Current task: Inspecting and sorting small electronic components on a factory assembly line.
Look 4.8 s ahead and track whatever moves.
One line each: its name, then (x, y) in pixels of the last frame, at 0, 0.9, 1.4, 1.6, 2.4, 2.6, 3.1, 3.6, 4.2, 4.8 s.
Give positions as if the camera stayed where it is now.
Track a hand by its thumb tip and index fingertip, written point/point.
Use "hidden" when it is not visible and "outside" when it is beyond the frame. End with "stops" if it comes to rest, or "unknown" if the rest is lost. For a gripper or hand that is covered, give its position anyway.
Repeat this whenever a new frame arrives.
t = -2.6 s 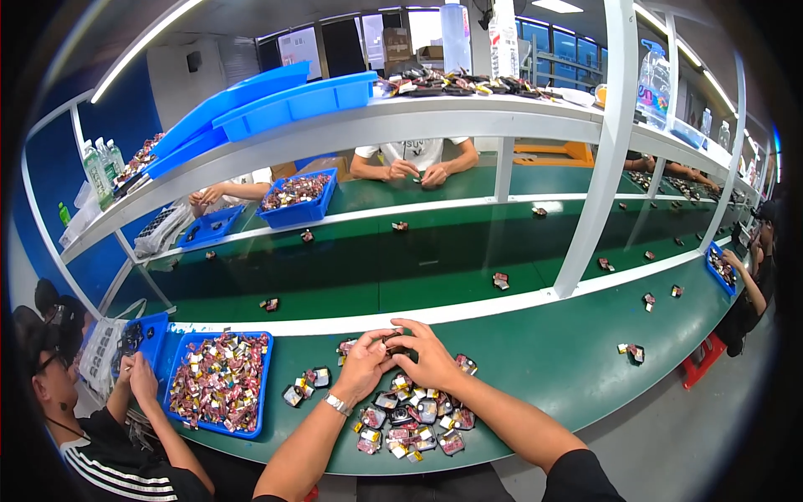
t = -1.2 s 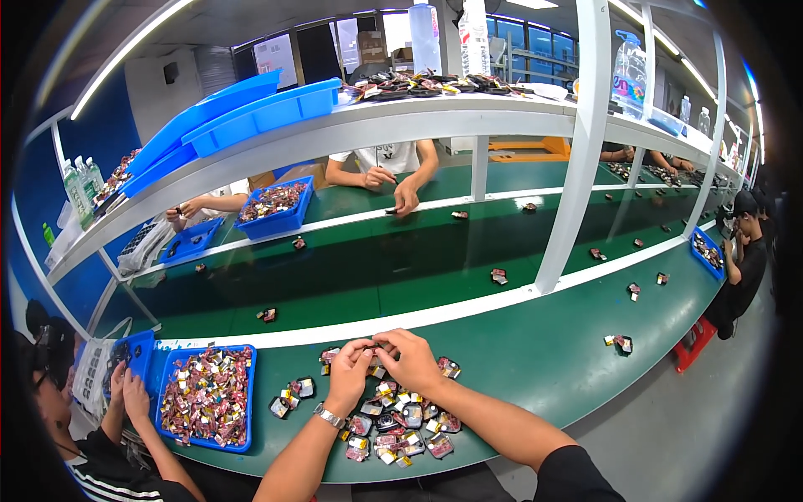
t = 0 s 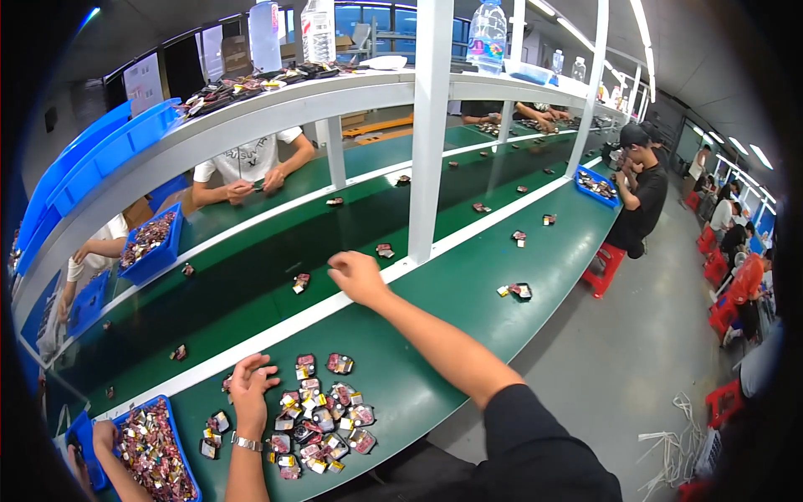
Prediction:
black casing with red circuit board: (548, 220) (548, 220) (548, 220) (548, 220) (548, 220) (296, 356) (280, 359) (274, 363) stops
black casing with red circuit board: (519, 237) (519, 237) (511, 261) hidden hidden hidden hidden hidden hidden hidden
black casing with red circuit board: (518, 291) (518, 291) (518, 291) (491, 302) hidden hidden hidden hidden hidden hidden
left hand: (264, 368)/(262, 356) (244, 379)/(245, 375) (261, 372)/(262, 367) (267, 376)/(267, 373) (272, 361)/(277, 356) (271, 362)/(275, 357) (274, 365)/(281, 353) (276, 367)/(273, 348) (277, 372)/(272, 350) (275, 371)/(276, 354)
right hand: (341, 271)/(343, 266) (538, 214)/(549, 211) (506, 269)/(496, 264) (479, 315)/(477, 297) (324, 362)/(316, 347) (303, 347)/(302, 333) (286, 361)/(282, 343) (282, 361)/(278, 351) (285, 367)/(283, 362) (286, 374)/(281, 367)

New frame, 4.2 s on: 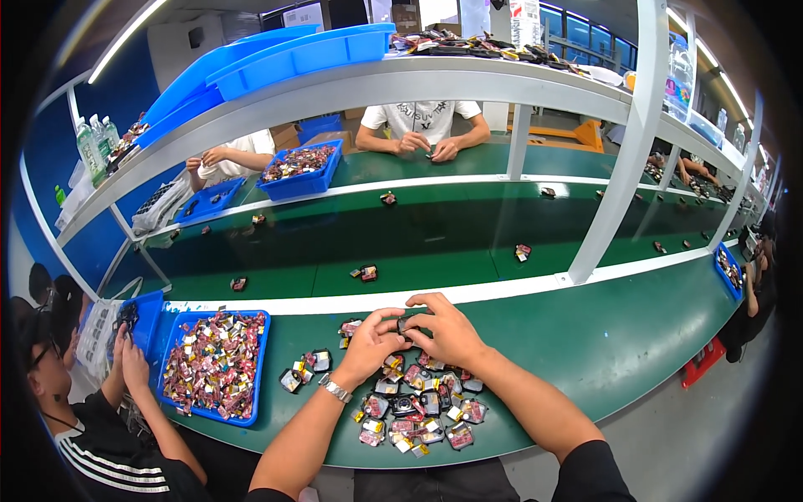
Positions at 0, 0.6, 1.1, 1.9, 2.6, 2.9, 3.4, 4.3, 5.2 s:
black casing with red circuit board: (404, 326) (404, 327) (403, 329) (401, 325) (399, 325) (400, 324) (404, 325) (493, 257) (524, 253)
right hand: (412, 335)/(412, 329) (411, 341)/(408, 333) (408, 338)/(407, 331) (410, 328)/(411, 322) (407, 332)/(407, 326) (407, 331)/(407, 327) (407, 328)/(407, 314) (499, 252)/(503, 249) (419, 346)/(404, 316)

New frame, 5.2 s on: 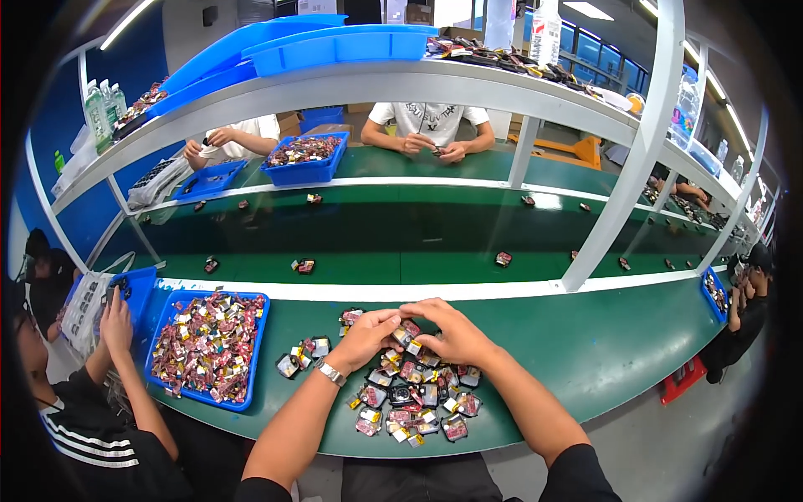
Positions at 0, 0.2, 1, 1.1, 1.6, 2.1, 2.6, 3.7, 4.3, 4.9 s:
black casing with red circuit board: (405, 334) (417, 321) (397, 318) (404, 314) stops
left hand: (397, 317)/(412, 315) (404, 317)/(414, 308) (388, 322)/(392, 309) (388, 321)/(391, 308) (388, 328)/(390, 307) (401, 327)/(408, 312) (399, 323)/(407, 311) (400, 323)/(405, 310) stops
right hand: (420, 338)/(408, 308) (418, 327)/(417, 309) (406, 334)/(407, 324) (407, 333)/(410, 325) (397, 333)/(399, 328) (412, 334)/(412, 326) stops

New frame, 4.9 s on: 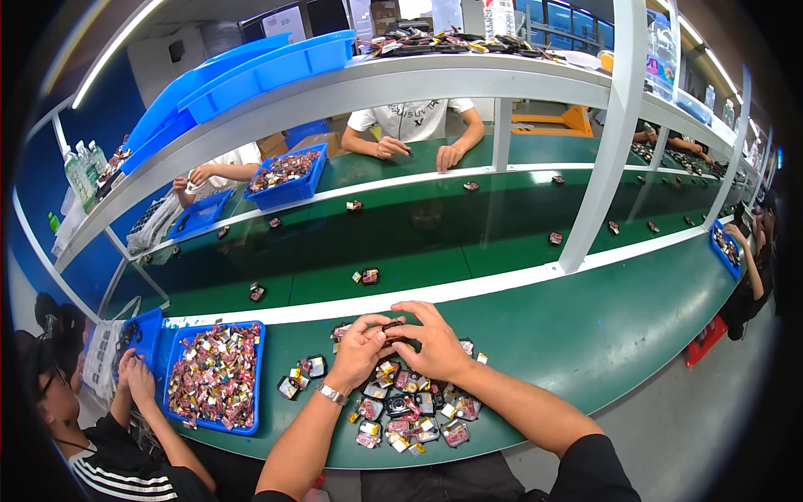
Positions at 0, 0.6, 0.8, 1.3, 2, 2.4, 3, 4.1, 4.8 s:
black casing with red circuit board: (393, 329) (392, 326) (385, 331) (394, 327) (473, 246) (487, 249) stops
black casing with red circuit board: (369, 276) (369, 276) (369, 276) (369, 276) (369, 276) (369, 276) (395, 288) (362, 340) (366, 337)
left hand: (383, 333)/(388, 321) (382, 330)/(386, 317) (383, 330)/(388, 317) (387, 331)/(391, 318) outside/(459, 461) outside (354, 305)/(363, 304) (387, 331)/(396, 318) (392, 343)/(394, 322)
right hand: (400, 343)/(392, 334) (399, 336)/(394, 326) (398, 334)/(396, 326) (398, 336)/(397, 327) (458, 250)/(463, 235) (437, 258)/(446, 243) (400, 305)/(395, 264) (402, 341)/(402, 332) (402, 340)/(401, 335)

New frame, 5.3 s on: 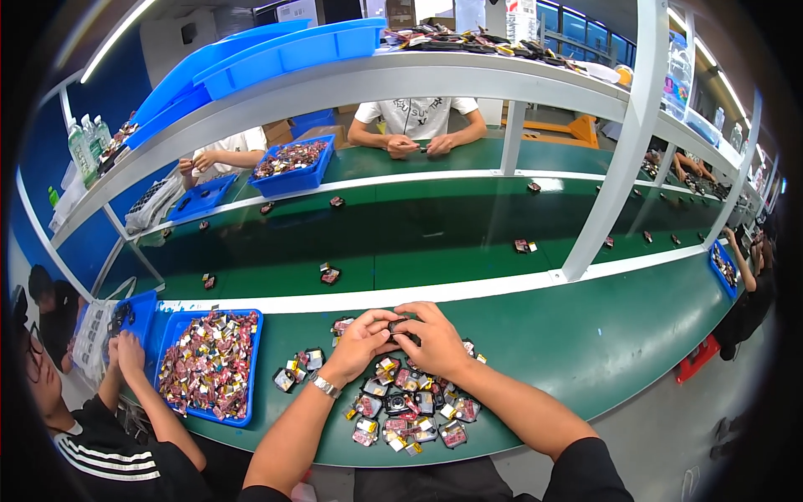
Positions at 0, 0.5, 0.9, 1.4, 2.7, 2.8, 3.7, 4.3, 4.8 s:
black casing with red circuit board: (395, 328) (399, 323) (398, 322) (402, 318) (398, 323) (398, 322) (461, 260) (485, 262) (485, 262)
black casing with red circuit board: (329, 274) (329, 274) (329, 274) (329, 274) (329, 274) (329, 274) (329, 274) (389, 287) (419, 329)
left hand: (389, 332)/(395, 317) (386, 328)/(392, 318) (384, 329)/(387, 316) (384, 327)/(389, 314) (385, 326)/(386, 319) (385, 327)/(386, 319) (372, 319)/(375, 310) (361, 311)/(370, 312) (379, 325)/(387, 312)
right hand: (402, 336)/(400, 331) (397, 338)/(394, 329) (395, 340)/(390, 329) (402, 333)/(397, 322) (402, 329)/(402, 320) (400, 329)/(400, 320) (464, 250)/(471, 245) (400, 294)/(400, 268) (397, 333)/(397, 316)

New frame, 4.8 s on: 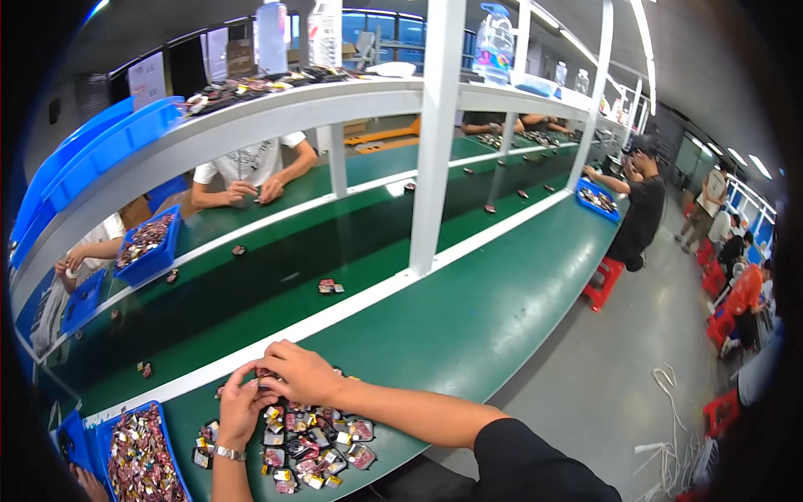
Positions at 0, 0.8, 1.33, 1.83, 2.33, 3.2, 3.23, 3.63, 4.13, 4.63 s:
black casing with red circuit board: (263, 375) (140, 408) (147, 429) (141, 397) (183, 376) (215, 370) (216, 369) (222, 369) (229, 361) (222, 359)
left hand: (253, 380)/(257, 365) (270, 376)/(271, 357) (270, 373)/(271, 354) (263, 380)/(261, 362) (268, 385)/(267, 364) (263, 382)/(266, 367) (262, 382)/(266, 368) (262, 384)/(265, 369) (258, 382)/(259, 370) (258, 380)/(257, 366)
right hand: (269, 382)/(262, 367) (279, 376)/(272, 368) (279, 371)/(274, 368) (277, 376)/(266, 370) (280, 382)/(276, 378) (277, 384)/(274, 379) (276, 384)/(273, 379) (276, 386)/(269, 381) (273, 386)/(264, 379) (272, 382)/(266, 374)

